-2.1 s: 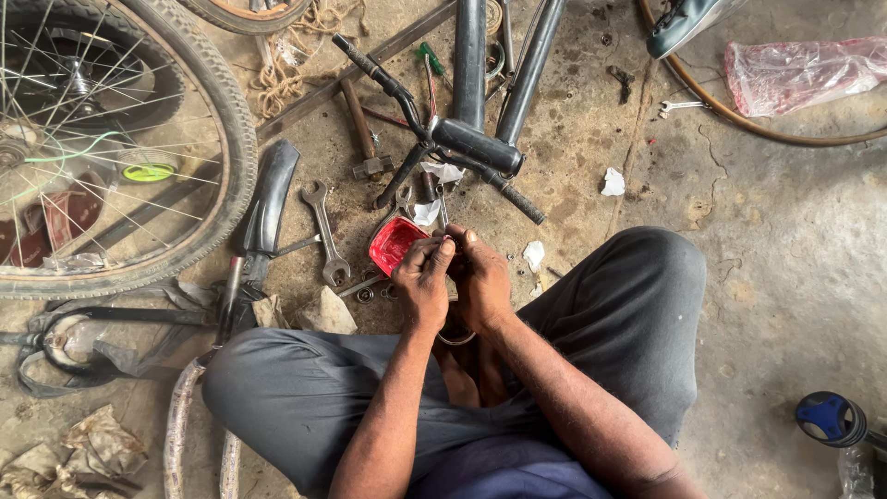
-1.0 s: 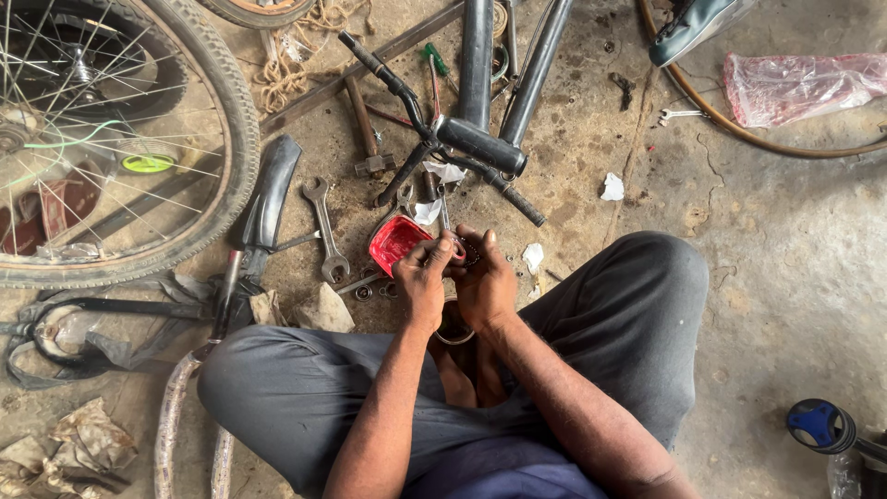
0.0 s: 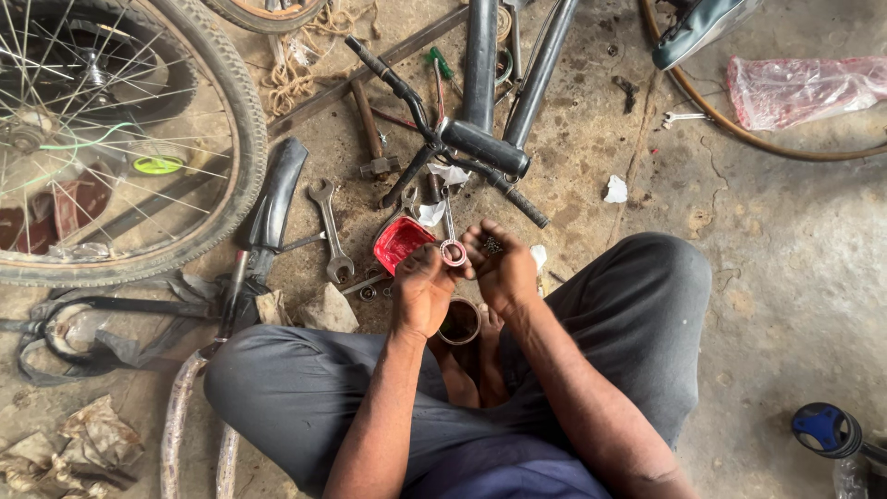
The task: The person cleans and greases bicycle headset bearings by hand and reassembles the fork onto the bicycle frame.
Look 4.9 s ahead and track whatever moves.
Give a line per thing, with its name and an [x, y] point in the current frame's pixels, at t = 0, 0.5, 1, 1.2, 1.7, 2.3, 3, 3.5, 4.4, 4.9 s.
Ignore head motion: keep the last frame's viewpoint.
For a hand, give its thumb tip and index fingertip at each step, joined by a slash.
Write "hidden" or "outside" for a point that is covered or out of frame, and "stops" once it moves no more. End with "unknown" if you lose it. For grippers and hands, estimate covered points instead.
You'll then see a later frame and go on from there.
handful of loose steel bearing balls: [489, 245] hidden hidden hidden [477, 262] [479, 258] [481, 254] [474, 258] hidden hidden
left hand: [434, 254]/[450, 258] [447, 243]/[457, 254] [446, 246]/[453, 254] [450, 251]/[456, 257] [441, 247]/[452, 252] [448, 244]/[456, 255] [445, 258]/[454, 259] [449, 246]/[458, 250] stops
right hand: [499, 228]/[483, 222] [494, 235]/[461, 232] [485, 237]/[453, 235] [474, 236]/[458, 232] [489, 235]/[476, 227] [487, 238]/[455, 233] [503, 227]/[479, 231] [499, 235]/[465, 234] [475, 239]/[459, 234] [488, 241]/[469, 236]

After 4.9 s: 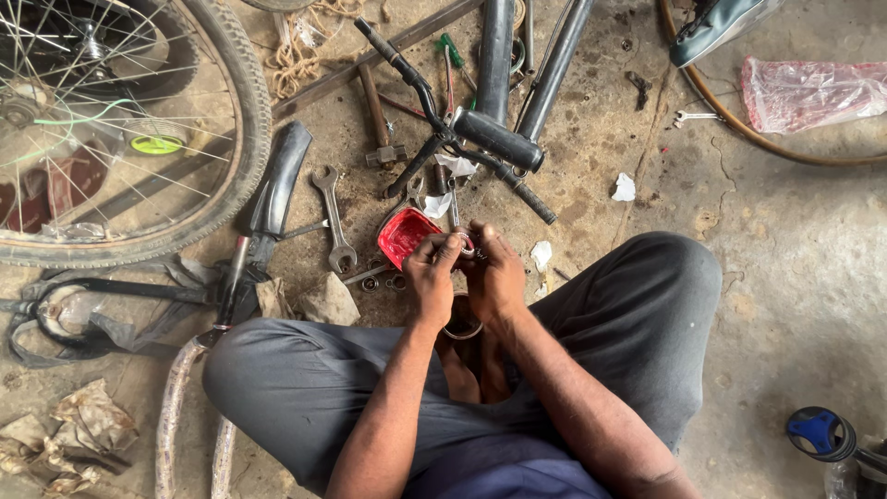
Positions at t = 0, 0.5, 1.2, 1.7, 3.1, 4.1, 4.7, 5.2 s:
steel bearing race ring: [464, 247] [464, 247] [464, 247] [458, 245] [453, 253] [451, 260] [477, 241] [509, 221]
left hand: [456, 240]/[462, 239] [463, 240]/[465, 244] [450, 250]/[454, 249] [451, 239]/[457, 243] [426, 241]/[439, 241] [426, 239]/[444, 242] [386, 225]/[415, 241] [405, 215]/[425, 232]
right hand: [495, 233]/[475, 228] [495, 230]/[464, 224] [503, 216]/[471, 219] [496, 232]/[470, 228] [476, 237]/[469, 222] [458, 291]/[462, 243] [472, 256]/[482, 236] [496, 232]/[516, 219]

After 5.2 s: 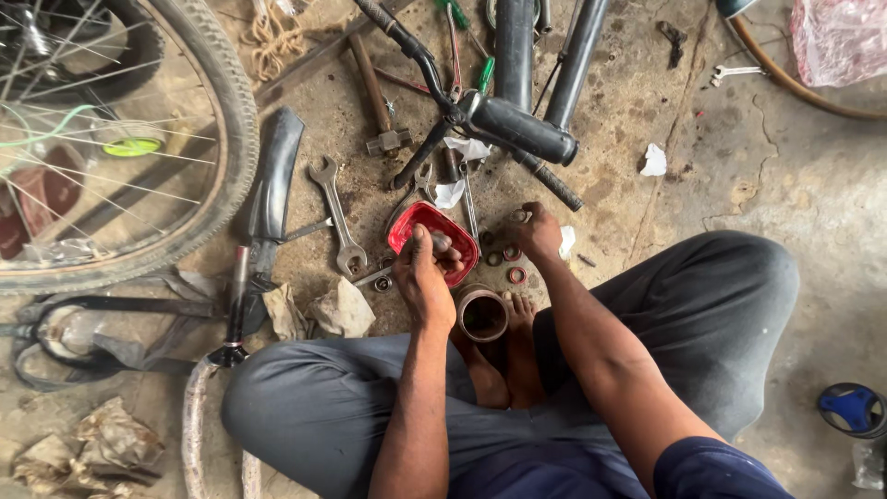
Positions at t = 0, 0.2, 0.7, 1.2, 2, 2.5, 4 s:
steel bearing race ring with red grease: [516, 276] [516, 276] [498, 255] [479, 231] [477, 244] [476, 248] [463, 247]
handful of loose steel bearing balls: hidden hidden hidden hidden [501, 246] [492, 252] [482, 250]
left hand: [417, 231]/[439, 246] [418, 225]/[443, 240] [429, 220]/[447, 236] [478, 231]/[472, 231] [459, 242]/[476, 246] [473, 246]/[477, 246] [453, 247]/[459, 244]
right hand: [507, 225]/[527, 208] [516, 230]/[535, 213] [507, 276]/[522, 273] [487, 232]/[493, 230] [520, 225]/[499, 223] [519, 230]/[479, 226] [509, 228]/[471, 223]

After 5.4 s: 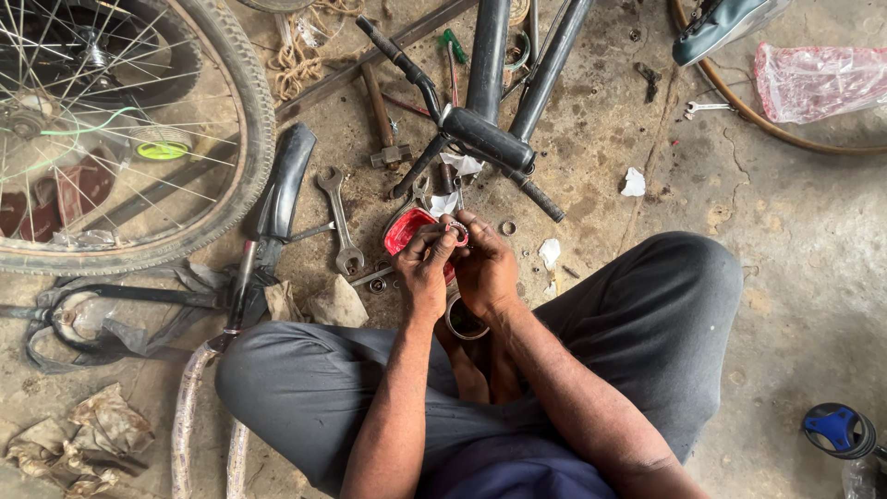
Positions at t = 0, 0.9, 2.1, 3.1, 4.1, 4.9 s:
left hand: [451, 237]/[455, 235] [440, 230]/[450, 230] [440, 246]/[447, 239] [451, 232]/[454, 234] [448, 236]/[447, 238] [428, 230]/[437, 235]
right hand: [480, 225]/[463, 215] [496, 219]/[467, 218] [510, 207]/[489, 208] [484, 225]/[453, 217] [474, 225]/[456, 214] [502, 213]/[466, 211]

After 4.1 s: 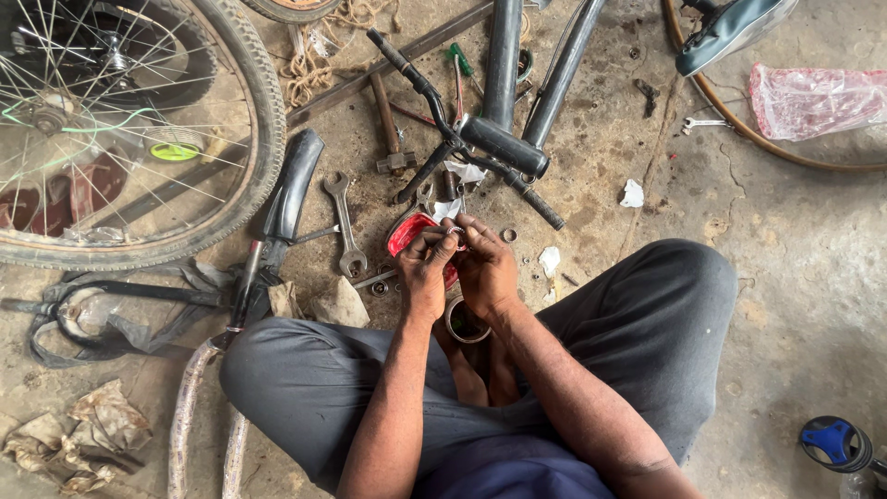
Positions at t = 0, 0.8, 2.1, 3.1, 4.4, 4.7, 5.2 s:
steel bearing race ring with red grease: [457, 238] [451, 239] [451, 242] [462, 244] [458, 245] [459, 245] [422, 241]
left hand: [452, 239]/[452, 242] [433, 233]/[442, 238] [432, 239]/[441, 241] [463, 237]/[463, 240] [444, 242]/[450, 246] [445, 245]/[450, 250] [394, 234]/[410, 229]
right hand: [478, 228]/[461, 217] [506, 217]/[471, 216] [502, 228]/[491, 226] [489, 225]/[456, 221] [484, 232]/[464, 219] [483, 227]/[464, 218] [466, 308]/[462, 303]

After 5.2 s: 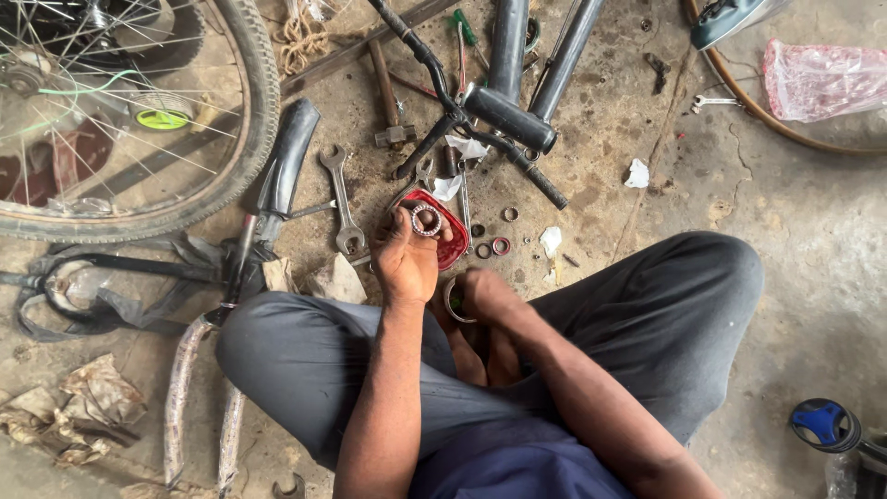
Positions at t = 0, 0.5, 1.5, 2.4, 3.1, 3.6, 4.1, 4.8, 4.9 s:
steel bearing race ring with red grease: [425, 220] [297, 249] [226, 294] [363, 237] [477, 237] [483, 222] [542, 156] stops
small round brown pot: [464, 298] [467, 297] [348, 167] stops
bicycle fork with white legs: [219, 316] [219, 316] [219, 316] [219, 316] [226, 319] [161, 361] [296, 236] [357, 236] [359, 235]
left hand: [396, 213]/[413, 208] [252, 257]/[283, 252] [185, 308]/[221, 307] [342, 231]/[352, 225] [261, 335]/[247, 349] [195, 358]/[165, 366] [325, 250]/[296, 229] [376, 255]/[350, 237] [377, 254]/[351, 237]
right hand: [466, 290]/[462, 285] [477, 283]/[477, 268] [366, 161]/[378, 151] [360, 265]/[314, 222] [476, 232]/[469, 239] [494, 201]/[484, 213] [569, 155]/[550, 152] [560, 161]/[563, 137] [556, 162]/[560, 137]

